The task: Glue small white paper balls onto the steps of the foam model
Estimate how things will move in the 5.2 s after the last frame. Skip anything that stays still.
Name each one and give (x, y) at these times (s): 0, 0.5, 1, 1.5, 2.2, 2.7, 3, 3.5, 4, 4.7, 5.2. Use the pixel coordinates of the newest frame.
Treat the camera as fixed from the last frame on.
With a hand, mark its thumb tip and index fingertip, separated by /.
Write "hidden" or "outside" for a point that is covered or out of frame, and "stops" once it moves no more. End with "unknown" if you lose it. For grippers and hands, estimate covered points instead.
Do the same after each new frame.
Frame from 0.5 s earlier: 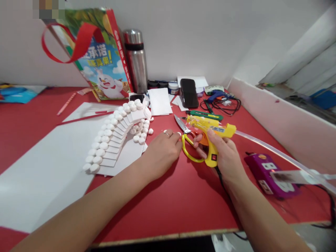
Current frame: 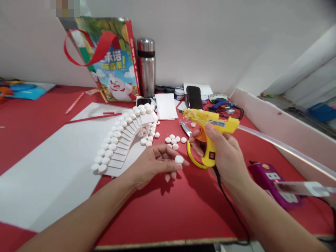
yellow hot glue gun: (211, 127) (197, 140) (207, 137) (201, 145) (205, 142) (207, 140) (206, 140) (202, 144) stops
small white paper ball: (179, 160) (175, 155) (164, 139) (159, 136) (160, 136) (161, 139) (160, 137) stops
left hand: (185, 165)/(175, 159) (180, 159)/(178, 155) (166, 141)/(167, 136) (161, 138)/(160, 131) (161, 139)/(161, 131) (165, 144)/(163, 129) (164, 142)/(162, 132) (161, 136)/(161, 129) stops
right hand: (205, 126)/(196, 138) (177, 152)/(182, 146) (196, 141)/(191, 148) (192, 149)/(193, 163) (197, 146)/(197, 161) (199, 143)/(197, 158) (199, 144)/(197, 158) (195, 149)/(189, 157) (191, 150)/(195, 165) stops

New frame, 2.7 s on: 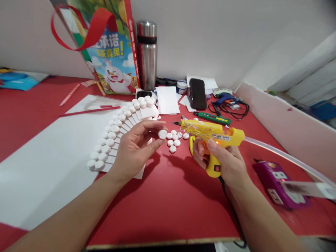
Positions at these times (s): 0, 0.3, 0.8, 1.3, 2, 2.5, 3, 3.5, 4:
yellow hot glue gun: (214, 137) (214, 136) (208, 141) (206, 142) (206, 141) (205, 141) (204, 140) (216, 134) (217, 134)
small white paper ball: (163, 134) (162, 133) (160, 131) (160, 130) (160, 130) (160, 130) (159, 128) (148, 129) hidden
left hand: (166, 140)/(165, 124) (166, 138)/(164, 127) (162, 131)/(163, 123) (161, 131)/(163, 126) (161, 130)/(162, 125) (162, 131)/(161, 125) (160, 129)/(158, 124) (150, 133)/(148, 125) (137, 138)/(140, 139)
right hand: (205, 140)/(202, 156) (205, 141)/(201, 156) (201, 147)/(192, 155) (196, 148)/(199, 164) (194, 146)/(198, 162) (194, 146)/(197, 162) (193, 146)/(197, 162) (212, 135)/(200, 147) (212, 134)/(201, 146)

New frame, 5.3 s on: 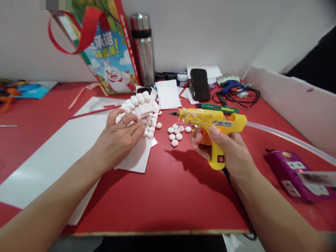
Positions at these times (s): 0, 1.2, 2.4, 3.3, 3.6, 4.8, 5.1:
yellow hot glue gun: (215, 125) (211, 126) (209, 125) (207, 125) (208, 125) (227, 117) (226, 117)
right hand: (209, 126)/(198, 141) (204, 127)/(196, 141) (202, 127)/(196, 139) (200, 127)/(195, 139) (201, 126)/(194, 139) (221, 114)/(209, 130) (220, 114)/(210, 129)

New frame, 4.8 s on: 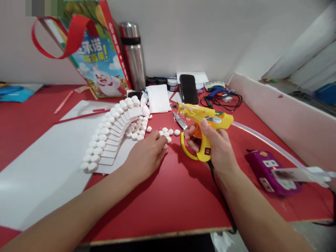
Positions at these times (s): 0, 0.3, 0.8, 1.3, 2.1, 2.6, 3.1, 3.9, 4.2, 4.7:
yellow hot glue gun: (206, 121) (205, 121) (202, 120) (190, 131) (188, 133) stops
small white paper ball: (165, 146) (163, 149) (159, 136) (146, 127) (147, 127) (145, 127) (147, 128) (144, 125) (146, 126) (147, 127)
left hand: (167, 149)/(166, 146) (165, 150)/(164, 151) (158, 140)/(161, 130) (149, 128)/(149, 124) (150, 128)/(150, 127) (149, 127)/(149, 127) (150, 128)/(149, 129) (147, 127)/(147, 123) (149, 128)/(150, 123) (150, 128)/(151, 124)
right hand: (200, 119)/(192, 133) (200, 119)/(193, 133) (197, 120)/(190, 133) (183, 134)/(183, 149) (178, 138)/(186, 153) (178, 137)/(186, 153) (178, 138)/(185, 154) (178, 136)/(186, 153) (178, 136)/(176, 145) (177, 136)/(179, 149)

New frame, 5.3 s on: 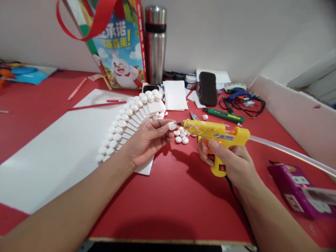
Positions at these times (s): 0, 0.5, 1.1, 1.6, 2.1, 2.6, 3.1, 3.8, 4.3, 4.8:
yellow hot glue gun: (219, 137) (219, 137) (224, 136) (234, 132) stops
small white paper ball: (172, 126) (171, 124) (168, 119) (155, 137) (156, 140) (156, 140) (156, 141) (154, 140) (156, 142) (157, 142)
left hand: (174, 127)/(174, 122) (173, 127)/(173, 120) (168, 119)/(167, 115) (156, 143)/(162, 136) (156, 145)/(156, 143) (156, 143)/(156, 142) (156, 144)/(154, 142) (159, 143)/(150, 144) (154, 147)/(158, 141) (154, 144)/(158, 144)
right hand: (207, 140)/(206, 153) (206, 139)/(204, 152) (215, 138)/(208, 151) (228, 132)/(216, 146) (231, 132)/(218, 147) (229, 133)/(218, 148) (229, 134)/(218, 148) (227, 135)/(217, 149) stops

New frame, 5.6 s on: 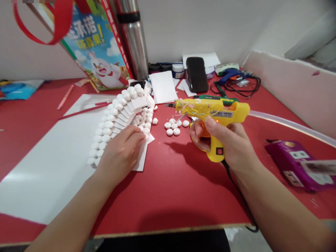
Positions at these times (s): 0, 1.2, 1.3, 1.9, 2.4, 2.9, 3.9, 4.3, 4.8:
yellow hot glue gun: (215, 116) (215, 114) (220, 111) (232, 106) (221, 109) (206, 120) (200, 125) stops
small white paper ball: (170, 132) (170, 132) (170, 132) (170, 131) (158, 122) (150, 117) stops
left hand: (143, 140)/(148, 140) (147, 142)/(152, 138) (153, 142)/(157, 139) (170, 132)/(169, 134) (159, 126)/(158, 114) (152, 121)/(152, 112) stops
right hand: (204, 118)/(200, 135) (207, 114)/(200, 129) (211, 110)/(203, 127) (222, 101)/(213, 121) (212, 108)/(204, 125) (196, 125)/(192, 137) (187, 131)/(193, 147) stops

